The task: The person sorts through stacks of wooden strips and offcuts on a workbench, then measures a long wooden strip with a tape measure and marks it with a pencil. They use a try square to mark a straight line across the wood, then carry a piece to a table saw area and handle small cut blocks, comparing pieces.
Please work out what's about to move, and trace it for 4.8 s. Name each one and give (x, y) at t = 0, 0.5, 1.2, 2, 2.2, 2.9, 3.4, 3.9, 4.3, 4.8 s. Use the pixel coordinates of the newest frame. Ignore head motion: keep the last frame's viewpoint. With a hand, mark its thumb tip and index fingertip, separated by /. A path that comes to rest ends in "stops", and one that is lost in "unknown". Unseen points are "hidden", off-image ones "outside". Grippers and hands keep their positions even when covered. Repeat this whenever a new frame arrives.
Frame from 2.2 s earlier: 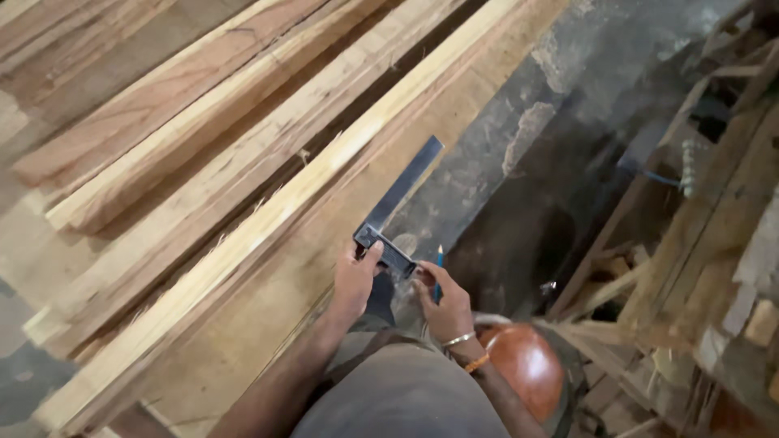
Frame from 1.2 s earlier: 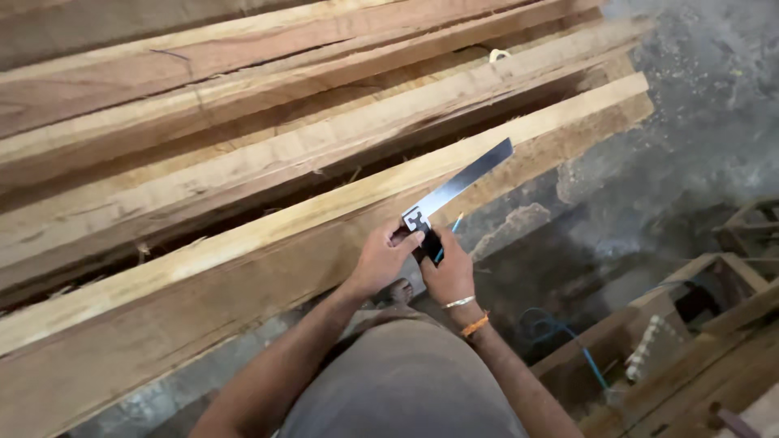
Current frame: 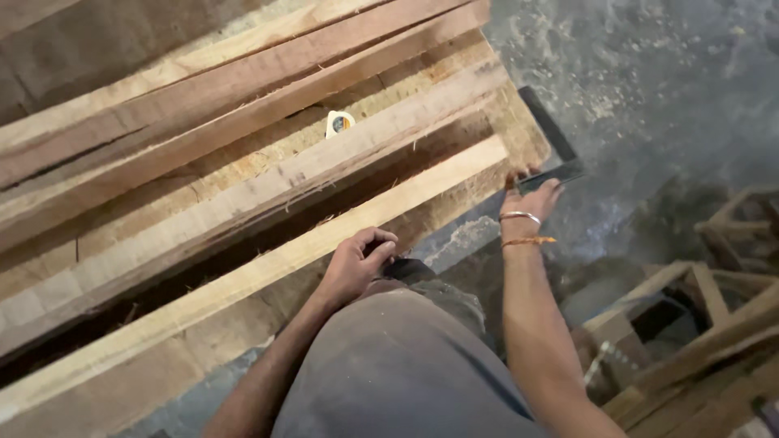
metal try square: (560, 148) (489, 134) stops
blue pencil: (515, 206) (554, 150) (283, 142) (301, 139) (295, 119) (219, 124) (254, 121) (349, 85) (346, 50) (331, 67)
long pale wooden plank: (207, 209) (207, 209) (152, 250) (120, 270) (81, 263) (60, 256) (124, 248) (116, 241) (112, 241) (65, 259)
white tape measure: (340, 123) (340, 123) (340, 123) (340, 123) (340, 123) (340, 123) (340, 123) (312, 103) (286, 83) (239, 82)
left hand: (389, 246)/(392, 243) (316, 203)/(320, 201) (158, 250)/(157, 257) (144, 250)/(164, 241) (139, 226)/(169, 218) (110, 221)/(126, 240) (172, 202)/(156, 206) (216, 173)/(207, 166) (244, 163)/(238, 162) (246, 164)/(246, 163)
right hand: (560, 175)/(540, 165) (522, 133)/(519, 134) (296, 193)/(275, 157) (319, 188)/(291, 158) (307, 176)/(281, 137) (243, 178)/(219, 152) (247, 161)/(255, 144) (346, 116)/(347, 112) (327, 80)/(325, 75) (302, 82)/(307, 71)

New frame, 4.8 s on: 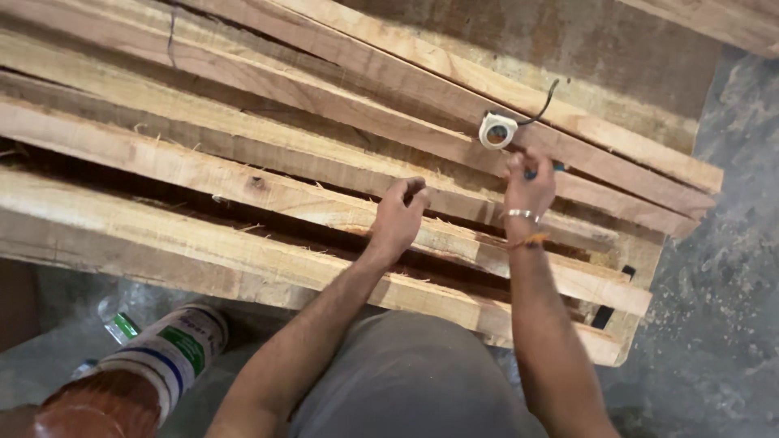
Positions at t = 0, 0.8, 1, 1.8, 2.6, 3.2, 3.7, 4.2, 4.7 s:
blue pencil: (548, 169) (477, 210) (471, 253) outside outside outside outside outside outside
left hand: (427, 190)/(422, 180) (434, 227)/(434, 214) (430, 255)/(431, 243) (473, 398)/(470, 400) outside outside outside outside outside
right hand: (516, 156)/(525, 151) (461, 214)/(461, 196) (449, 260)/(445, 239) outside/(484, 436) outside outside outside outside outside

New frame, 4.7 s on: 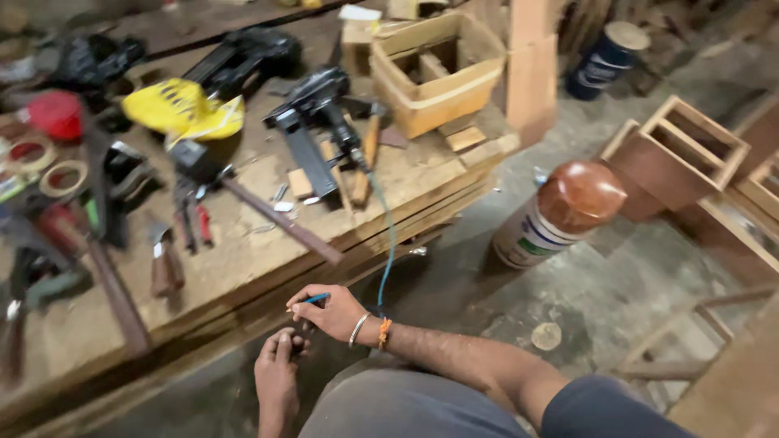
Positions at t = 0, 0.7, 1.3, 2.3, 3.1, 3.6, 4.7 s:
blue pencil: (310, 299) (396, 305) (445, 299) (457, 295) outside outside outside
left hand: (284, 333)/(295, 329) (365, 303)/(372, 302) (409, 310)/(416, 312) (425, 331)/(431, 333) (282, 413)/(290, 411) outside outside
right hand: (296, 309)/(290, 309) (382, 303)/(375, 305) (433, 298)/(424, 296) (447, 286)/(433, 295) outside outside outside

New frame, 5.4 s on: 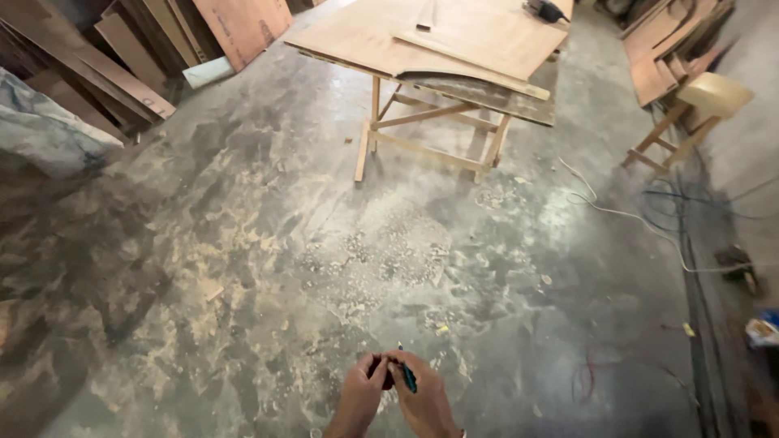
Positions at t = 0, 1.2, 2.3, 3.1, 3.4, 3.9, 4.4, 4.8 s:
blue pencil: (408, 374) (361, 90) (408, 22) (384, 12) (317, 25) (203, 67) (87, 75) outside
long tapered wooden strip: (427, 12) (427, 12) (427, 12) (380, 5) (285, 14) (138, 46) (34, 66) outside
left hand: (384, 360)/(393, 363) (350, 99)/(356, 104) (357, 49)/(359, 54) (338, 47)/(341, 53) (287, 32)/(292, 40) (171, 64)/(160, 67) (72, 84)/(59, 84) outside
right hand: (395, 368)/(392, 358) (354, 86)/(352, 85) (401, 20)/(405, 18) (376, 5)/(380, 10) (306, 24)/(308, 24) (195, 74)/(190, 67) (75, 77)/(73, 83) outside

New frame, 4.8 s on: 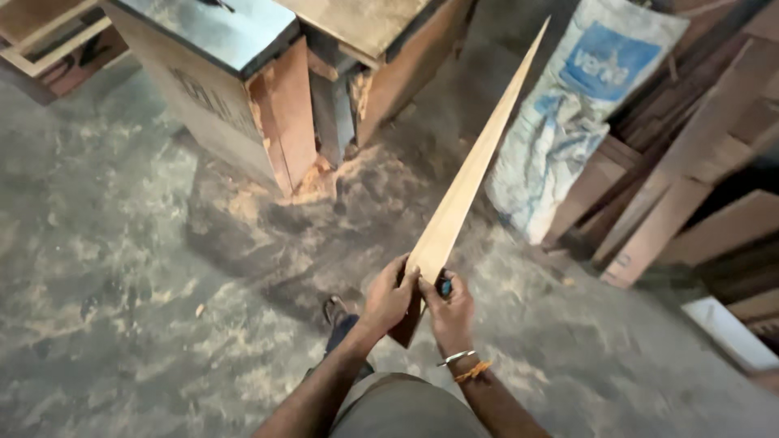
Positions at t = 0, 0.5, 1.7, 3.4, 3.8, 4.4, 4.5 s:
blue pencil: (446, 287) (375, 138) outside hidden hidden outside outside
long tapered wooden strip: (469, 183) (348, 60) outside outside outside outside outside
left hand: (414, 269)/(409, 254) (353, 110)/(339, 114) outside outside outside (246, 44)/(225, 29) (229, 48)/(208, 28)
right hand: (422, 279)/(429, 273) (363, 125)/(360, 124) outside unknown

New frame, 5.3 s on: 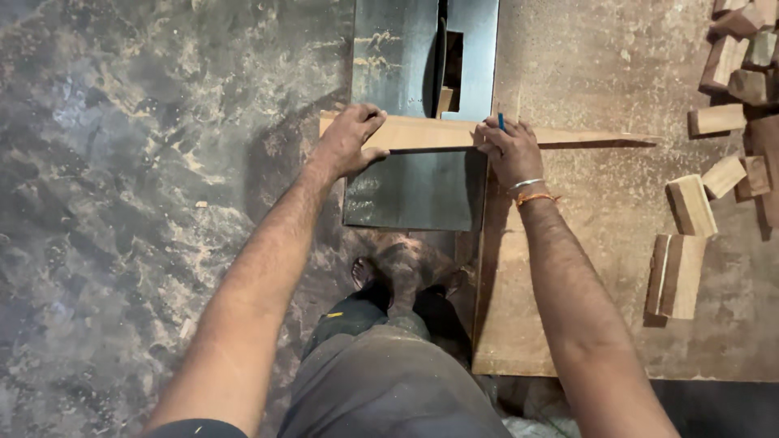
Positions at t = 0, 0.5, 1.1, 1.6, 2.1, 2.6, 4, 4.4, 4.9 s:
blue pencil: (500, 123) (504, 100) (515, 88) (518, 201) (465, 235) (502, 221) (553, 221) (497, 178) (507, 138)
long tapered wooden strip: (481, 134) (484, 110) (550, 127) (497, 248) (464, 272) (567, 260) (556, 228) (466, 189) (471, 149)
short flat wooden piece: hidden hidden (377, 104) (363, 217) (407, 259) (402, 227) hidden (544, 282) (544, 282)
left hand: (390, 156)/(391, 111) (395, 134)/(394, 87) (395, 123)/(384, 79) (355, 206)/(373, 200) (404, 234)/(420, 220) (394, 215)/(393, 204) (488, 274)/(490, 231) (396, 207)/(391, 173) (398, 163)/(396, 129)
right hand: (481, 144)/(477, 125) (483, 121)/(480, 101) (496, 106)/(490, 89) (481, 210)/(491, 189) (450, 254)/(445, 234) (462, 248)/(486, 212) (531, 231)/(536, 206) (474, 198)/(474, 178) (482, 154)/(481, 140)

